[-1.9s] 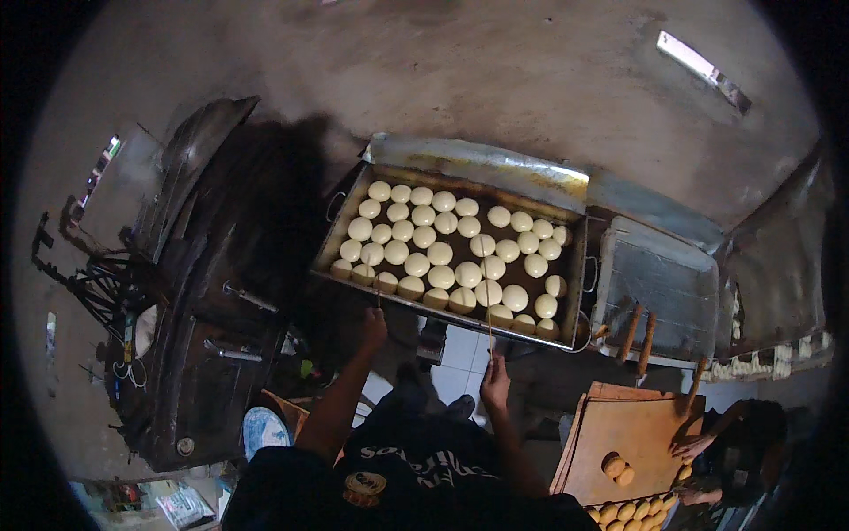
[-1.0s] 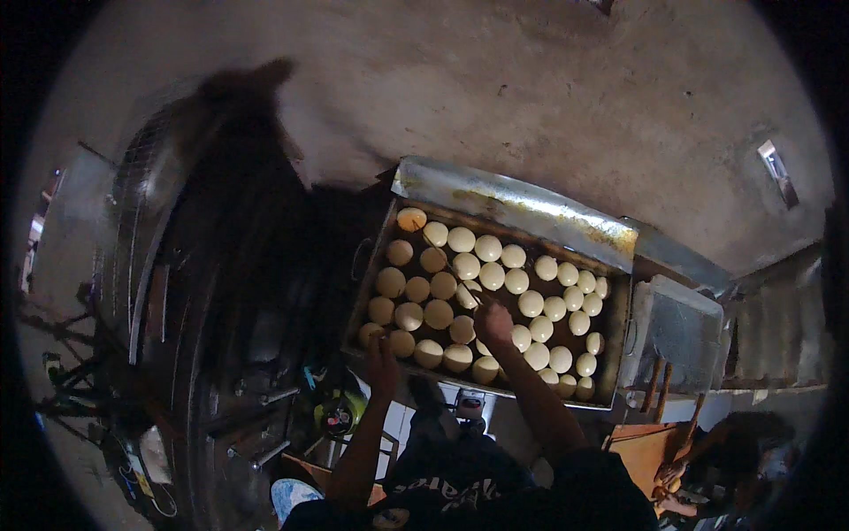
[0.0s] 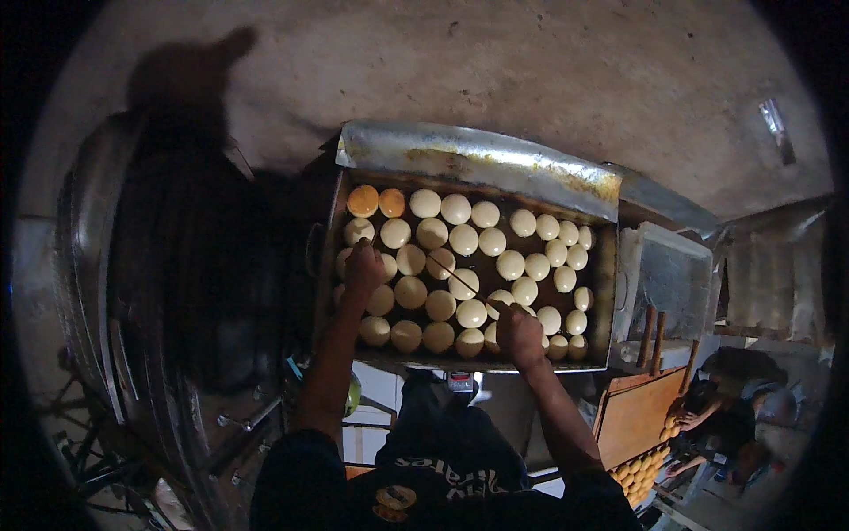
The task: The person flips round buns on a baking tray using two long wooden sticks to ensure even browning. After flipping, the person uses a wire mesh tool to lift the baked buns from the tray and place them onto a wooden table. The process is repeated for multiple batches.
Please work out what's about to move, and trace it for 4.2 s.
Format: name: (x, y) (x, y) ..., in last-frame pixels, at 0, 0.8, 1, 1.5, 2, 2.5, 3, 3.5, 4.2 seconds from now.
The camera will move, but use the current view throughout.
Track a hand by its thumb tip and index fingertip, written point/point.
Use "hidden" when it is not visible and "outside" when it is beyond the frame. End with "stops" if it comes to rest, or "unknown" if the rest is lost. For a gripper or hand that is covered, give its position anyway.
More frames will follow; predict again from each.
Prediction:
long wooden stick: (464, 283) (454, 298) (453, 311) (429, 307) (410, 304) (439, 311) (466, 353) (470, 351) (435, 322)
long wooden stick: (373, 235) (361, 277) (361, 273) (319, 286) (328, 316) (336, 319) (351, 307) (343, 324) (316, 361)
left hand: (378, 245)/(371, 242) (363, 300)/(353, 289) (368, 292)/(360, 285) (323, 308)/(318, 300) (328, 341)/(324, 331) (335, 337)/(330, 326) (354, 324)/(346, 310) (342, 339)/(338, 328) (320, 381)/(315, 372)
right hand: (505, 314)/(493, 300) (506, 331)/(495, 318) (502, 337)/(491, 324) (467, 331)/(456, 313) (459, 319)/(441, 304) (475, 327)/(463, 311) (503, 371)/(496, 360) (504, 368)/(492, 356) (481, 327)/(462, 318)

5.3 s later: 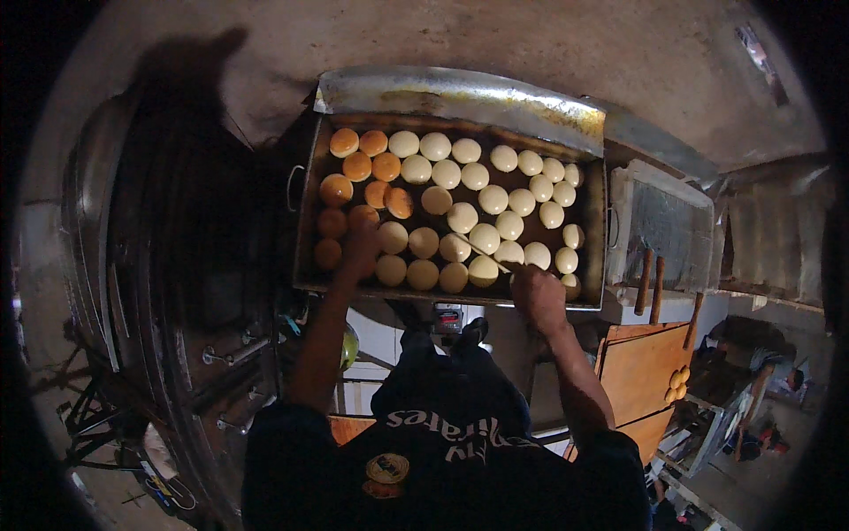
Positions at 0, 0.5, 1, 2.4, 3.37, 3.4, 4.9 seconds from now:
long wooden stick: (480, 251) (478, 282) (493, 275) (498, 262) (501, 231) (498, 225) (458, 185)
long wooden stick: (374, 212) (366, 245) (355, 265) (400, 203) (408, 170) (404, 170) (345, 172)
left hand: (376, 230)/(375, 224) (365, 266)/(368, 262) (364, 269)/(363, 263) (395, 217)/(390, 209) (397, 179)/(394, 177) (394, 181)/(391, 179) (341, 193)/(340, 188)
right hand: (518, 280)/(512, 270) (521, 299)/(514, 291) (537, 286)/(535, 282) (530, 295)/(522, 281) (520, 265)/(520, 264) (519, 258)/(519, 259) (481, 209)/(480, 203)

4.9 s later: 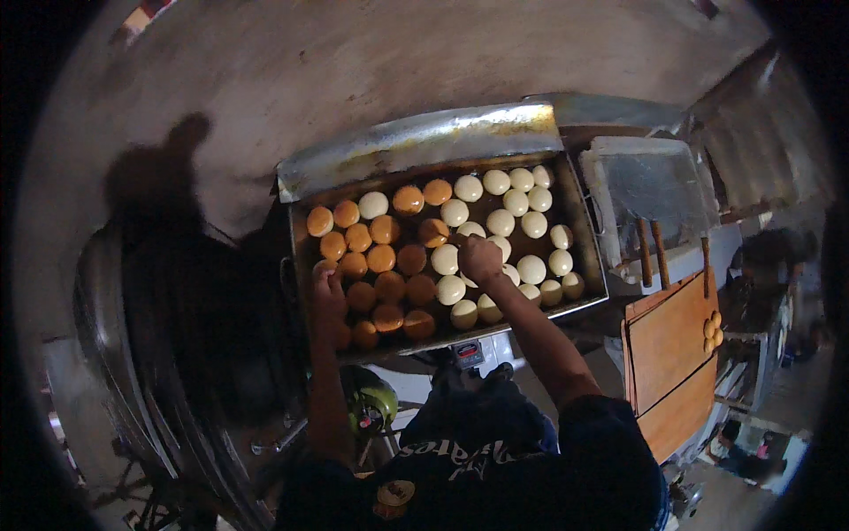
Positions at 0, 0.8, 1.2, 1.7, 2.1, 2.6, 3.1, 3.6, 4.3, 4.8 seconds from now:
long wooden stick: (438, 232) (532, 237) (540, 218) (542, 241) (561, 268) (534, 267) (547, 266) (556, 259) (552, 284) (542, 285)
long wooden stick: (332, 254) (436, 234) (443, 268) (447, 246) (467, 243) (425, 278) (439, 293) (441, 298) (431, 296) (434, 303)
round bun: (373, 204) (383, 207) (395, 209) stops
left hand: (334, 274)/(332, 268) (438, 244)/(430, 241) (444, 289)/(436, 284) (453, 264)/(446, 267) (477, 258)/(470, 255) (435, 297)/(424, 287) (449, 302)/(441, 299) (446, 311)/(439, 310) (434, 308)/(429, 306) (436, 323)/(434, 322)
right hand: (465, 248)/(463, 242) (566, 257)/(555, 246) (567, 239)/(558, 229) (585, 252)/(585, 253) (595, 283)/(587, 275) (572, 273)/(572, 270) (584, 266)/(581, 264) (592, 263)/(582, 259) (586, 286)/(579, 279) (574, 284)/(561, 281)

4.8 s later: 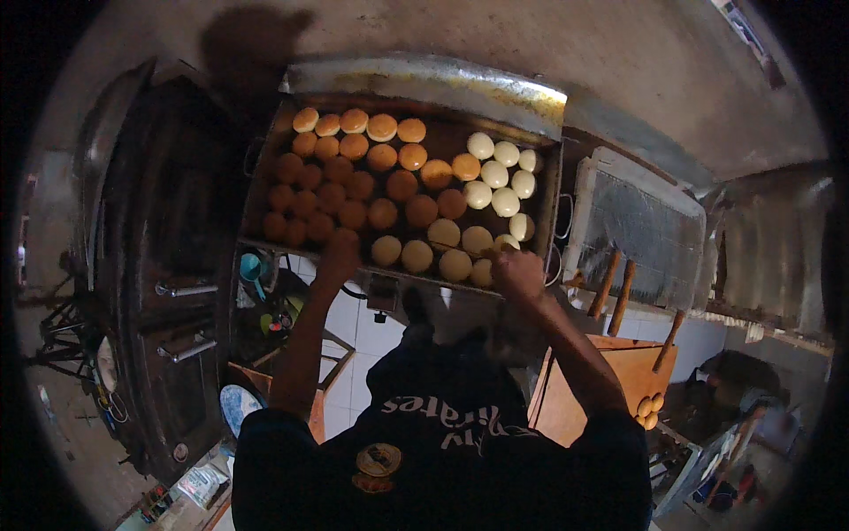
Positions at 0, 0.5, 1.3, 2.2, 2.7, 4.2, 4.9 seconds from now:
long wooden stick: (464, 251) (493, 291) (506, 268) (508, 278) (515, 276) (513, 292) (559, 307)
long wooden stick: (359, 228) (379, 242) (418, 224) (328, 245) (417, 246) (463, 210) (447, 243)
left hand: (353, 248)/(352, 247) (368, 255)/(368, 248) (409, 240)/(407, 239) (331, 265)/(326, 263) (409, 261)/(407, 257) (449, 212)/(443, 210) (438, 253)/(432, 249)
right hand: (500, 266)/(487, 258) (534, 297)/(536, 302) (548, 290)/(542, 282) (551, 309)/(546, 297) (557, 288)/(548, 279) (535, 337)/(533, 323) (591, 334)/(586, 328)

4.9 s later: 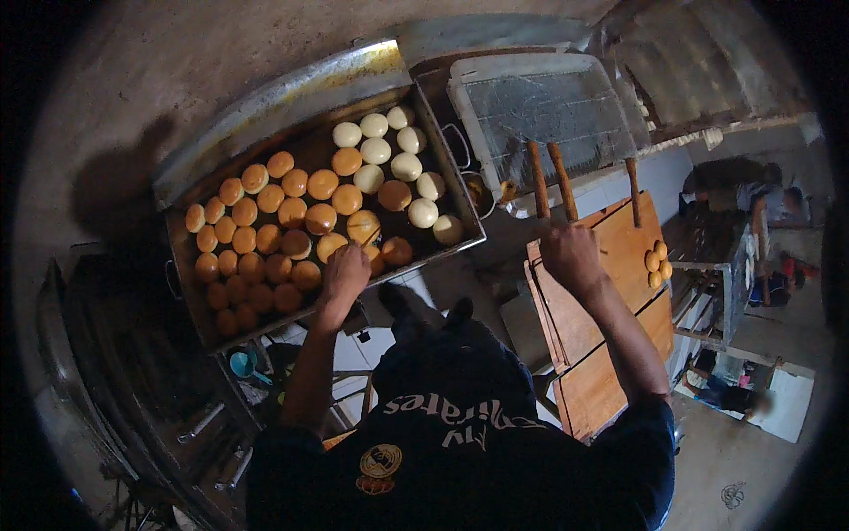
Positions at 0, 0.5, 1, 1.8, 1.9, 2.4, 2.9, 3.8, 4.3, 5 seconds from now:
long wooden stick: (501, 232) (493, 213) (477, 199) (497, 248) (479, 235) (461, 206) (444, 191) (438, 209) (407, 168) (431, 183)
long wooden stick: (370, 238) (381, 230) (412, 209) (409, 179) (411, 169) (379, 152) (362, 170) (333, 188) (324, 190) (336, 157)
left hand: (368, 252)/(361, 251) (377, 241)/(371, 242) (411, 225)/(406, 223) (404, 197)/(401, 189) (411, 182)/(406, 180) (375, 162)/(371, 160) (358, 175)/(357, 171) (334, 198)/(329, 193) (316, 208)/(315, 202) (333, 169)/(331, 162)
right hand: (547, 239)/(540, 236) (547, 233)/(540, 230) (521, 244)/(522, 239) (532, 275)/(527, 270) (518, 271)/(515, 266) (499, 244)/(489, 226) (495, 231)/(482, 213) (479, 234)/(464, 219) (431, 192)/(430, 182) (478, 236)/(472, 216)

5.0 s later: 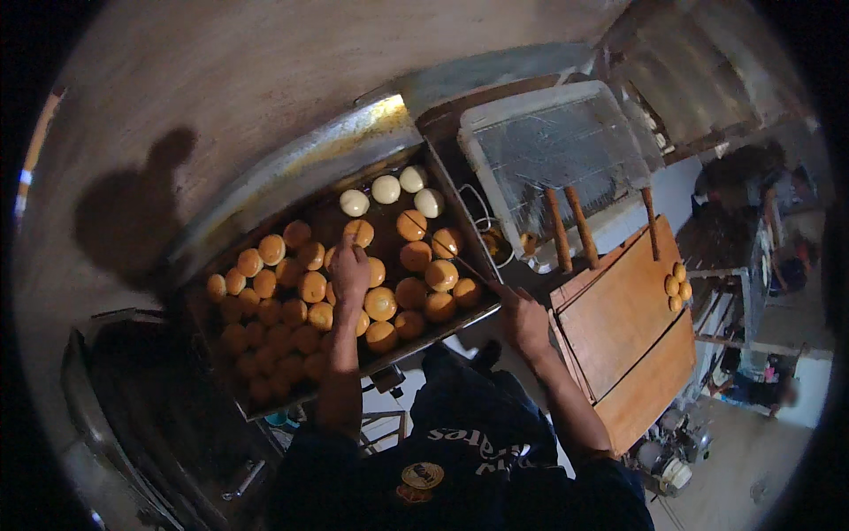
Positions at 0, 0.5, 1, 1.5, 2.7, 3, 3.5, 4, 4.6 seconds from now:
long wooden stick: (455, 255) (413, 227) (476, 264) (475, 239) (460, 251) (473, 290) (441, 302) (257, 508) (173, 496)
long wooden stick: (356, 232) (342, 225) (408, 191) (370, 210) (336, 264) (336, 299) (338, 448) hidden hidden
left hand: (354, 245)/(351, 236) (337, 239)/(332, 234) (410, 205)/(407, 198) (365, 225)/(363, 219) (339, 291)/(335, 285) (342, 325)/(343, 317) (357, 446)/(359, 439) (380, 516)/(371, 516) (379, 519)/(361, 519)
right hand: (504, 305)/(497, 286) (451, 258)/(443, 246) (515, 303)/(508, 287) (503, 281)/(498, 268) (512, 311)/(503, 295) (518, 329)/(509, 312) (486, 344)/(479, 335) (303, 521)/(291, 520) (198, 516)/(184, 508)

